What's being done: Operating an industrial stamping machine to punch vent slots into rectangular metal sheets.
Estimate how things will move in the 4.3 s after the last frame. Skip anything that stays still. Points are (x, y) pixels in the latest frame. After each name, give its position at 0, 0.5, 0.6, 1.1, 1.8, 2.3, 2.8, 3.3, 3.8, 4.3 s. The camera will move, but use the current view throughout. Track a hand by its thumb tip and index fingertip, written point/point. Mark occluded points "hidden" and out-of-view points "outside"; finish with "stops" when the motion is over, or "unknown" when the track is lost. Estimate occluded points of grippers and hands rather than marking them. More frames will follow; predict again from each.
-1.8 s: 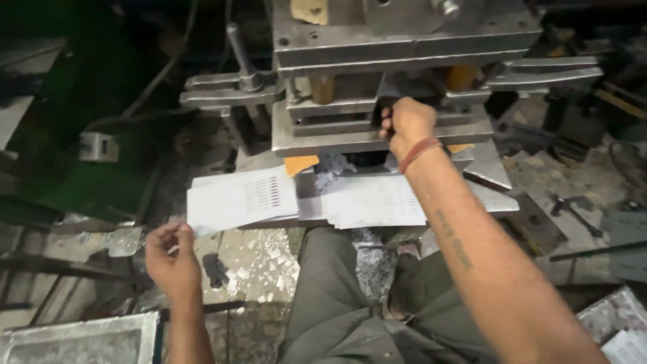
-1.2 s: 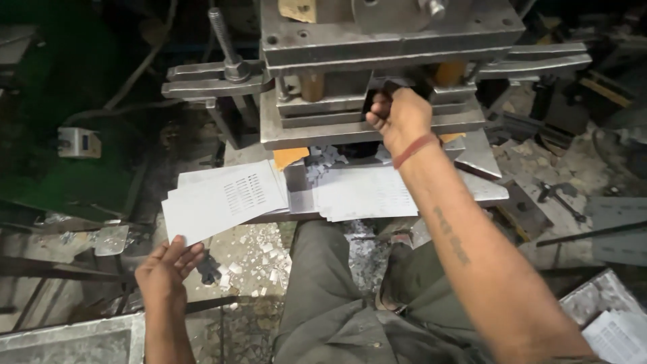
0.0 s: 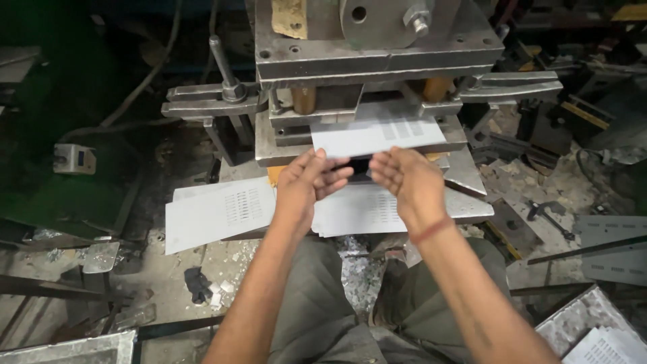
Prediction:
slotted metal sheet: (377, 136) (380, 98) (378, 98) (379, 96) (357, 135) (362, 204) stops
slotted metal sheet: (220, 214) (220, 214) (220, 214) (220, 214) (186, 251) (298, 207) (378, 127) (381, 93) (378, 93) (374, 102)
slotted metal sheet: hidden hidden hidden hidden (220, 205) (220, 205) (220, 205) (220, 205) (220, 205) (203, 209)
left hand: (319, 150)/(326, 147) (317, 253)/(324, 237) (310, 264)/(316, 246) (163, 258)/(178, 256) (147, 312)/(154, 293) (251, 260)/(262, 251) (313, 144)/(326, 148) (326, 246)/(335, 235) (280, 245)/(282, 228) (169, 219)/(157, 221)
right hand: (398, 149)/(390, 149) (379, 113)/(369, 107) (377, 114)/(366, 108) (378, 115)/(367, 108) (384, 149)/(376, 145) (375, 230)/(374, 244) (395, 133)/(390, 136) (382, 110)/(374, 105) (375, 116)/(365, 110) (382, 109)/(368, 109)

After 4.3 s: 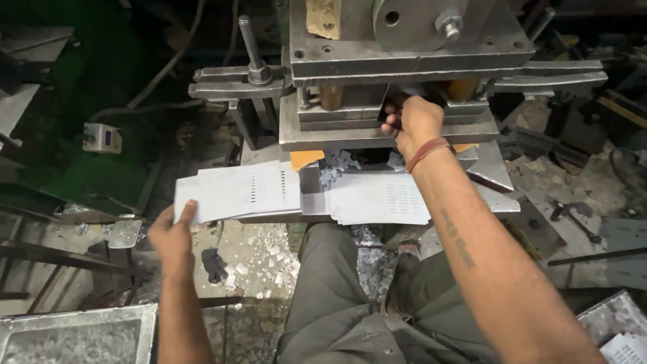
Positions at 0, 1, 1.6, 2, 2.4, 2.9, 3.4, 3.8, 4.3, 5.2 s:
slotted metal sheet: (409, 95) (393, 197) (393, 197) (393, 197) (393, 197) (393, 197) (393, 197) hidden hidden hidden
slotted metal sheet: (231, 194) (380, 173) (418, 89) (415, 86) (419, 86) (414, 91) (404, 125) (392, 194) (389, 199) (389, 199)
slotted metal sheet: hidden (252, 192) (252, 192) (252, 192) (252, 192) (249, 189) (247, 183) (192, 190) (386, 156) (412, 87)
left hand: (195, 202)/(184, 203) (320, 189)/(317, 177) (337, 179)/(345, 166) (337, 226)/(344, 212) (252, 197)/(252, 176) (234, 223)/(238, 169) (218, 187)/(201, 181) (143, 225)/(138, 214) (332, 184)/(326, 164) (343, 236)/(347, 217)
right hand: (412, 103)/(397, 103) (385, 216)/(385, 212) (422, 101)/(415, 104) (412, 106)/(400, 99) (417, 103)/(398, 105) (420, 100)/(401, 102) (417, 131)/(410, 161) (408, 218)/(396, 226) (409, 184)/(394, 190) (409, 104)/(396, 103)

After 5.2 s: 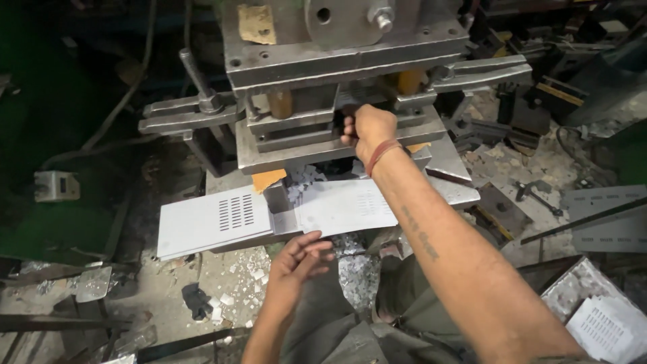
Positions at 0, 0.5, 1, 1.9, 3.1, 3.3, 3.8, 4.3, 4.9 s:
slotted metal sheet: (358, 100) (356, 101) (348, 172) (343, 209) stops
slotted metal sheet: (214, 221) (214, 221) (219, 223) (177, 238) (355, 154) (351, 152) (363, 99) (362, 97) (355, 98)
left hand: (315, 252)/(317, 233) (210, 259)/(208, 191) (207, 267)/(188, 201) (125, 278)/(126, 273) (313, 179)/(310, 167) (311, 173)/(306, 159) (317, 208)/(321, 193) (322, 266)/(327, 246) (197, 263)/(196, 197)
right hand: (361, 114)/(349, 115) (359, 113)/(343, 113) (370, 180)/(371, 196) (362, 260)/(361, 269) (380, 182)/(378, 187) (376, 181)/(374, 185) (368, 114)/(359, 113) (361, 113)/(349, 109) (363, 109)/(347, 112)

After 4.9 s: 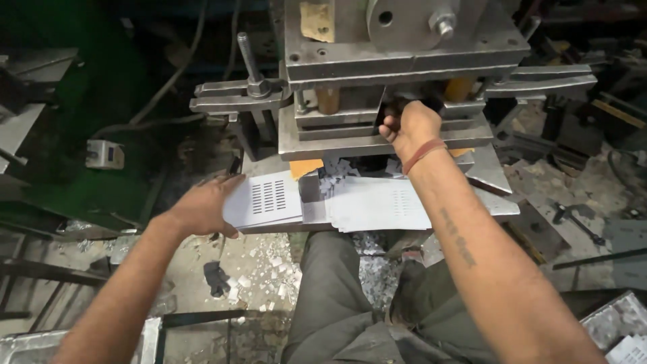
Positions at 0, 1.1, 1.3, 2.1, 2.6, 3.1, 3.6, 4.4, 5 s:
slotted metal sheet: (409, 96) (381, 204) stops
slotted metal sheet: (253, 200) (253, 200) (253, 200) (238, 199) (233, 204) (221, 204) (330, 181) (408, 96) (410, 97)
left hand: (235, 239)/(241, 177) (222, 232)/(203, 175) (237, 238)/(240, 178) (207, 213)/(169, 201) (197, 218)/(183, 210) (184, 210)/(159, 200) (280, 204)/(273, 187) (355, 221)/(359, 203) (281, 236)/(281, 216)
right hand: (416, 108)/(398, 110) (385, 254)/(379, 260) (386, 263)/(380, 267) (338, 276)/(336, 271) (249, 269)/(252, 207) (255, 262)/(247, 205) (347, 227)/(341, 200) (412, 114)/(404, 107) (406, 115)/(396, 112)

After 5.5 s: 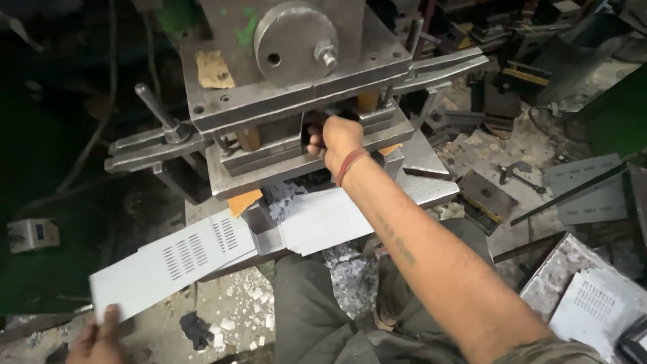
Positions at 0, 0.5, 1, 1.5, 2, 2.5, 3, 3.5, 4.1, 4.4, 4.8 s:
slotted metal sheet: (328, 115) (336, 221) (331, 219) (331, 219) (331, 219) (331, 219) (331, 219) (331, 219) hidden hidden hidden
slotted metal sheet: (158, 271) (155, 312) (328, 196) (323, 151) (333, 114) (327, 115) (327, 118) (331, 115) (333, 222) stops
slotted metal sheet: (224, 238) (224, 238) (224, 238) (224, 238) (224, 238) (224, 238) (184, 255) (190, 257) (225, 275) (308, 222) (318, 139)
left hand: (112, 313)/(105, 313) outside/(95, 350) (276, 228)/(271, 212) (281, 182)/(282, 173) (329, 227)/(337, 213) (306, 299)/(306, 277) (152, 279)/(143, 276) (213, 290)/(205, 225) (260, 320)/(225, 252) (331, 262)/(287, 198) (318, 273)/(287, 223)
right hand: (326, 123)/(315, 123) (362, 233)/(363, 242) (341, 228)/(338, 228) (353, 162)/(349, 167) (337, 131)/(329, 119) (332, 131)/(321, 129) (334, 127)/(320, 130) (338, 123)/(329, 126) (366, 239)/(370, 258) (346, 237)/(337, 237) (345, 138)/(339, 138)

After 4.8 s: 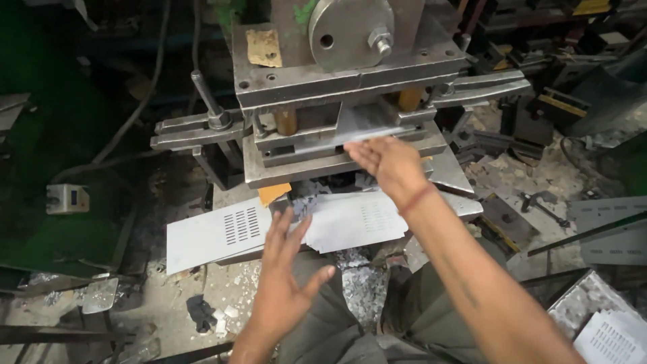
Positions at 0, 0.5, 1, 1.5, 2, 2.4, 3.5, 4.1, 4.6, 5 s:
slotted metal sheet: (356, 136) (367, 115) (355, 121) (352, 124) (343, 227) stops
slotted metal sheet: (220, 235) (220, 235) (220, 235) (219, 229) (212, 223) (289, 256) (348, 136) (363, 115) (358, 119) (358, 124)
left hand: (334, 268)/(310, 216) (327, 305)/(315, 259) (233, 262)/(221, 208) (205, 263)/(202, 217) (214, 240)/(202, 206) (258, 249)/(254, 234) (267, 295)/(264, 269) (275, 300)/(273, 278) (233, 259)/(224, 220) (210, 272)/(210, 217)
right hand: (375, 141)/(368, 140) (367, 131)/(356, 128) (361, 133)/(350, 132) (365, 128)/(352, 136) (378, 243)/(374, 258) (311, 282)/(310, 277) (371, 141)/(359, 143) (364, 132)/(353, 127) (363, 136)/(351, 136) (364, 130)/(350, 132)

